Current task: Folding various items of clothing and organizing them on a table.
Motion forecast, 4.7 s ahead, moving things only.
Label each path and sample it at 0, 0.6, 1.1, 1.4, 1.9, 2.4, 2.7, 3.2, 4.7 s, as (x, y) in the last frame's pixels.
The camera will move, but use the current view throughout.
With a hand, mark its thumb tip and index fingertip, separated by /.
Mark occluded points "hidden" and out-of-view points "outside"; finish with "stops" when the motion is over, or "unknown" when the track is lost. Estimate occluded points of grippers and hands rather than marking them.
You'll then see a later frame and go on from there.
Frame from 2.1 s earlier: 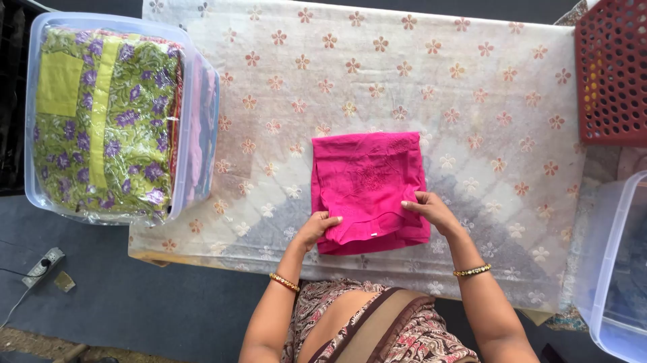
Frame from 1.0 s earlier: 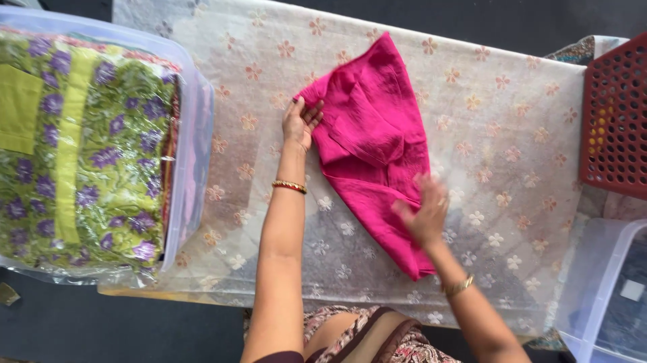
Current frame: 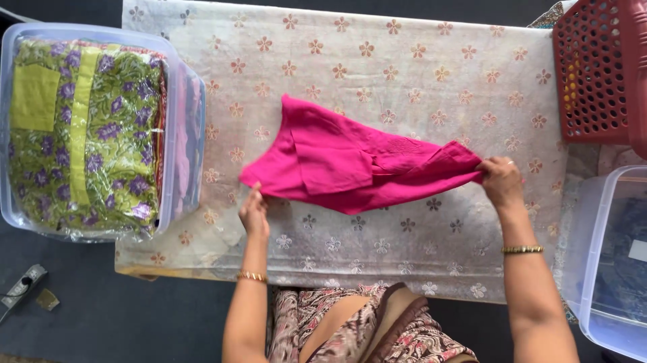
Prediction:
bright pink embroidered top: (356, 161) (381, 179) (392, 188) (389, 185) (380, 175) (376, 173) (379, 179) (374, 182) (389, 185)
left hand: (260, 194)/(258, 184) (305, 154)/(284, 137) (311, 143)/(296, 134) (305, 137)/(295, 133) (305, 151)/(322, 127) (331, 145)/(345, 127) (319, 153)/(325, 149) (307, 192)/(323, 179) (345, 169)/(337, 143)
right hand: (479, 168)/(478, 167) (428, 180)/(416, 171) (482, 236)/(481, 229) (479, 162)/(492, 141) (476, 150)/(476, 134) (476, 154)/(476, 150) (479, 183)/(477, 183) (471, 190)/(468, 189) (460, 166)/(482, 149)

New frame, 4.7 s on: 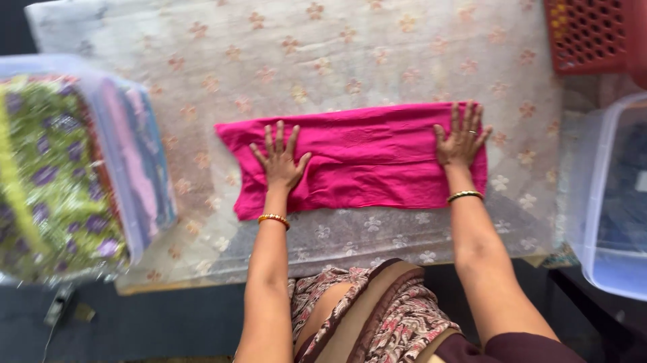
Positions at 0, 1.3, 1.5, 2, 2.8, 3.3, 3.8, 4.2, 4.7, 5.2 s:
bright pink embroidered top: (359, 159) (347, 173) (350, 170) (347, 168) stops
left hand: (310, 150)/(295, 124) (273, 196)/(256, 185) (289, 190)/(287, 190) (270, 168)/(272, 153) (263, 182)/(281, 159) (276, 157)/(286, 134) (281, 158)/(270, 152) (275, 183)/(258, 156) (267, 180)/(269, 166) (314, 172)/(309, 150)
right hand: (434, 124)/(456, 101) (299, 210)/(280, 186) (297, 204)/(278, 172) (305, 174)/(305, 160) (322, 195)/(306, 180) (325, 154)/(320, 148) (310, 192)/(317, 164) (325, 172)/(332, 140) (326, 162)/(324, 145) (313, 186)/(303, 162)

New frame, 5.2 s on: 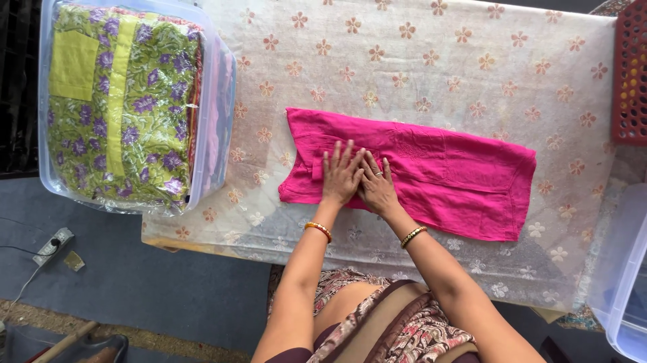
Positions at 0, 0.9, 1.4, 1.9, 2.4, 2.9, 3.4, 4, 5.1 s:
bright pink embroidered top: (407, 173) (407, 173) (407, 173) (406, 163) (404, 173) (400, 173) (399, 175) (394, 169) (332, 159)
right hand: (356, 184)/(353, 159) (491, 147)/(516, 141) (512, 151)/(530, 139) (493, 183)/(507, 167) (485, 187)/(505, 168) (484, 186)/(500, 172) (500, 183)/(508, 173) (483, 178)/(508, 172) (315, 168)/(316, 157)

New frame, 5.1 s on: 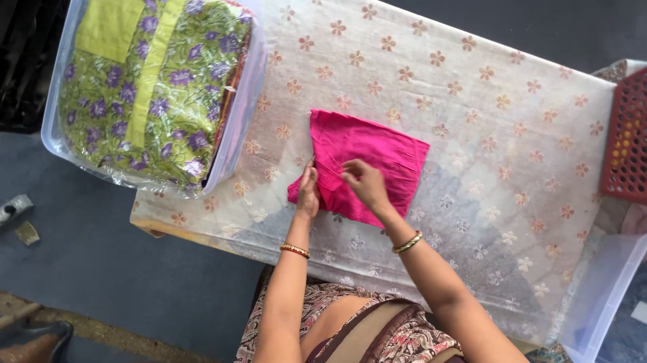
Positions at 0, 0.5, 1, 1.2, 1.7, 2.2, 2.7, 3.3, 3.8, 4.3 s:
bright pink embroidered top: (364, 167) (357, 168) (350, 165) (350, 168) (334, 121) (330, 155) (335, 153) (335, 153) (335, 153) (336, 159)
left hand: (306, 166)/(317, 152) (311, 186)/(289, 165) (301, 190)/(276, 174) (297, 188)/(276, 173) (273, 121)/(264, 111) (295, 209)/(303, 208) (298, 183)/(305, 179) (334, 130)/(322, 106) (303, 126)/(299, 111) (312, 206)/(306, 206)
right hand: (342, 173)/(344, 162) (337, 126)/(337, 102) (321, 120)/(311, 99) (328, 119)/(323, 110) (386, 69)/(378, 63) (387, 189)/(380, 185) (387, 172)/(377, 162) (342, 126)/(350, 98) (349, 126)/(357, 95) (314, 225)/(308, 193)

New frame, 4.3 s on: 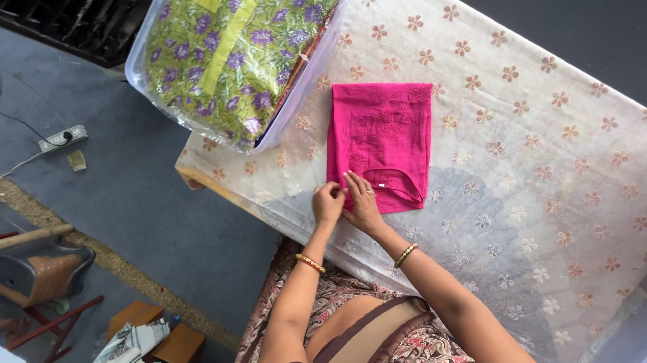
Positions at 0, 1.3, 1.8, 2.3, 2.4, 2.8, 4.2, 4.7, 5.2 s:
left hand: (344, 189)/(338, 188) (382, 188)/(378, 183) (383, 200)/(379, 185) (348, 218)/(352, 216) (332, 206)/(340, 204) (340, 179)/(332, 168) (336, 136)/(334, 139) (335, 135)/(333, 143) (334, 138)/(328, 144)
right hand: (343, 207)/(346, 173) (398, 155)/(398, 149) (371, 165)/(368, 159) (347, 204)/(343, 191) (358, 201)/(357, 189) (415, 179)/(424, 171) (425, 136)/(421, 141) (425, 135)/(428, 140) (426, 136)/(428, 142)

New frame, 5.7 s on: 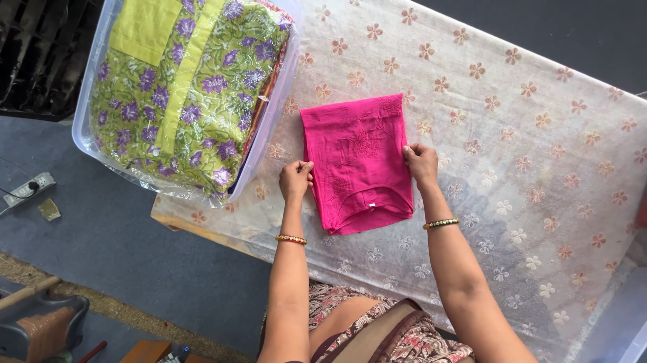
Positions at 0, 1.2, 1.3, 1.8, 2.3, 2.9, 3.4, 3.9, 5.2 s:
left hand: (312, 162)/(312, 168) (312, 171)/(315, 177) (318, 177)/(318, 183) (317, 182)/(315, 191) (324, 205)/(314, 214) (363, 135)/(361, 116) (352, 133)/(336, 107) (339, 174)/(317, 152) (373, 222)/(380, 217)
right hand: (404, 146)/(403, 151) (404, 164)/(403, 166) (403, 168)/(403, 168) (403, 170)/(407, 173) (403, 190)/(410, 189) (362, 138)/(357, 113) (358, 133)/(370, 102) (380, 166)/(393, 138) (398, 214)/(403, 200)

